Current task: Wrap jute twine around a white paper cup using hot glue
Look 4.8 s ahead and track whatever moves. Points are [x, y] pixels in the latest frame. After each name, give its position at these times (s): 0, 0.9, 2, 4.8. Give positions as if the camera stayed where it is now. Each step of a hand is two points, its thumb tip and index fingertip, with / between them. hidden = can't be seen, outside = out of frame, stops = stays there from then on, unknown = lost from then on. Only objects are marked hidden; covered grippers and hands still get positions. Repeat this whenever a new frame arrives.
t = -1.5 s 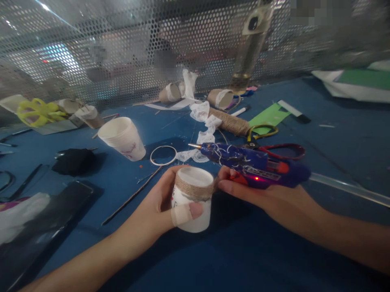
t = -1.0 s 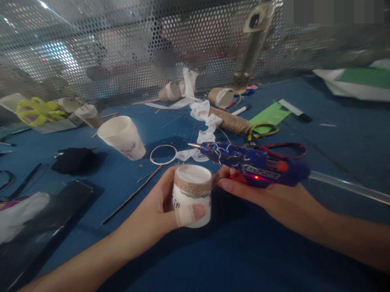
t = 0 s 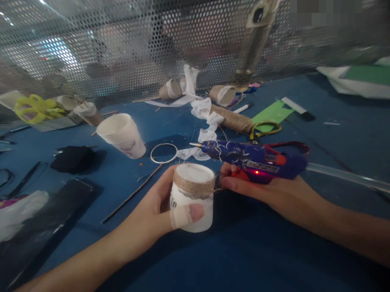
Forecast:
white paper cup with twine band: [193, 198] [198, 206] [173, 188] [173, 184]
blue hot glue gun: [256, 160] [281, 159] [291, 194] [283, 205]
left hand: [211, 202]/[202, 176] [218, 216]/[207, 183] [175, 180]/[184, 162] [190, 186]/[185, 166]
right hand: [215, 180]/[221, 179] [227, 164]/[244, 187] [240, 192]/[263, 199] [245, 195]/[268, 205]

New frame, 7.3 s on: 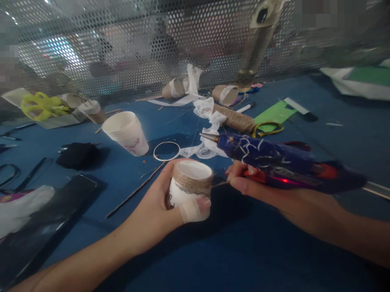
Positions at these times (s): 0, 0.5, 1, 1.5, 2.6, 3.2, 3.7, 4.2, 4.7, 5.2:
white paper cup with twine band: [191, 190] [196, 196] [200, 197] [201, 199] [202, 201] [203, 204] [204, 206] [204, 206] [202, 205] [199, 201]
blue hot glue gun: [285, 164] [274, 166] [272, 166] [270, 169] [269, 168] [271, 172] stops
left hand: [218, 207]/[198, 172] [229, 211]/[206, 174] [228, 218]/[208, 176] [231, 221]/[212, 176] [215, 200]/[198, 181] [214, 205]/[197, 182] [205, 204]/[201, 182] [208, 206]/[199, 181] [219, 210]/[199, 180] [216, 206]/[201, 169]
right hand: [226, 176]/[230, 182] [225, 179]/[230, 182] [221, 180]/[234, 178] [220, 189]/[232, 181] [221, 180]/[233, 178] [222, 182]/[236, 180] [224, 185]/[237, 180] stops

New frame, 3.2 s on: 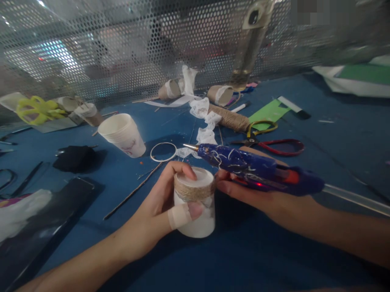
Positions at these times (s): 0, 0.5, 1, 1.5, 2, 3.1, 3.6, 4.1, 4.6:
white paper cup with twine band: [194, 203] [196, 204] [195, 204] [194, 204] [191, 199] [187, 203] [181, 193] [178, 190] [172, 189]
blue hot glue gun: [260, 170] [261, 170] [260, 171] [260, 171] [259, 171] [294, 151] [311, 196] [293, 179] [293, 187]
left hand: [204, 203]/[190, 181] [197, 202]/[193, 181] [199, 204]/[192, 181] [209, 207]/[192, 180] [207, 204]/[194, 169] [192, 207]/[192, 160] [190, 192]/[185, 160] [181, 181]/[183, 156] [161, 180]/[175, 148]
right hand: [214, 181]/[228, 179] [215, 184]/[228, 178] [215, 182]/[223, 178] [214, 183]/[224, 176] [213, 184]/[226, 180] [228, 161]/[239, 161] [230, 200]/[245, 193] [229, 185]/[243, 181] [236, 184]/[252, 193]

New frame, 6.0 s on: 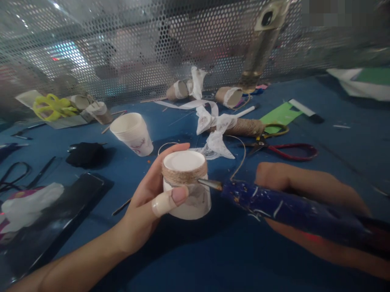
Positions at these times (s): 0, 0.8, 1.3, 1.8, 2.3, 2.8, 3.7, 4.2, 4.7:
white paper cup with twine band: [186, 185] [182, 184] [182, 182] [183, 181] [182, 181] [184, 180] [183, 187] [180, 190] [181, 190]
blue hot glue gun: [302, 214] [303, 205] [301, 207] [299, 210] [300, 209] [301, 214] [302, 215] [301, 211] [303, 190]
left hand: [183, 184]/[188, 148] [177, 182]/[183, 146] [177, 182]/[180, 145] [185, 182]/[180, 146] [184, 184]/[178, 146] [183, 185]/[181, 146] [173, 173]/[186, 146] [165, 169]/[187, 149] [168, 169]/[186, 151]
right hand: [254, 204]/[285, 215] [255, 194]/[283, 208] unknown

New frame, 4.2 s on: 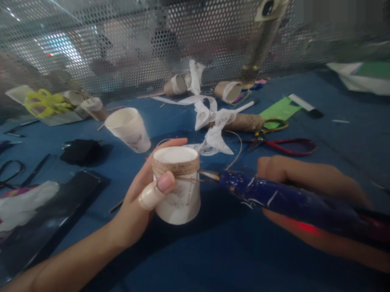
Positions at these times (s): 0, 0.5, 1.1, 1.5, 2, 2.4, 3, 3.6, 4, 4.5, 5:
white paper cup with twine band: [177, 186] [177, 185] [197, 192] [198, 193] [205, 195] [207, 196] [211, 199] [213, 201] [213, 201] [212, 203] [194, 201]
blue hot glue gun: [300, 206] [303, 185] [299, 181] [304, 173] [292, 159] [292, 158] [290, 159] [287, 161] [288, 162] [285, 164] [289, 142]
left hand: [161, 164]/[183, 144] [163, 164]/[183, 146] [201, 187]/[200, 157] [208, 187]/[198, 159] [229, 191]/[200, 176] [220, 199]/[200, 177] [235, 199]/[204, 180] [219, 207]/[209, 180] [220, 208]/[211, 180] [217, 210]/[214, 180] [188, 185]/[189, 162]
right hand: [255, 197]/[284, 204] [250, 178]/[270, 189] [230, 195]/[242, 177] [232, 189]/[242, 187] [235, 183]/[245, 186] [235, 186]/[242, 184] [232, 186]/[238, 186] [230, 186]/[236, 190] [229, 188]/[240, 188] [226, 191]/[250, 191] [240, 156]/[243, 159]

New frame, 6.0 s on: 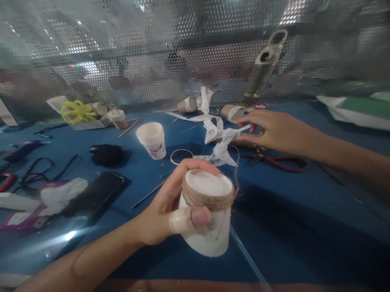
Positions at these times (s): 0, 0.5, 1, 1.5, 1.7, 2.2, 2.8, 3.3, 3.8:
white paper cup with twine band: [207, 213] [211, 214] [211, 214] [213, 214] [213, 214] [184, 167] [191, 172] [181, 161] [201, 180]
blue hot glue gun: [236, 208] [236, 208] [236, 208] [236, 208] [236, 208] [236, 208] [236, 208] [288, 206] hidden
white lace ribbon: [221, 136] [208, 128] [208, 146] [199, 71] [190, 115] [198, 120] stops
left hand: [205, 222]/[215, 176] [214, 219]/[221, 178] [215, 221]/[223, 179] [215, 228]/[223, 181] [217, 222]/[225, 181] [182, 152]/[183, 134] [190, 160]/[192, 141] [179, 145]/[181, 132] [205, 167]/[203, 154]
right hand: [236, 141]/[236, 131] [213, 119]/[215, 120] [213, 156]/[213, 154] [205, 50]/[211, 49] [193, 101]/[193, 98] [259, 197]/[243, 195] [268, 195]/[233, 185] [285, 200]/[261, 195] [287, 126]/[297, 141]

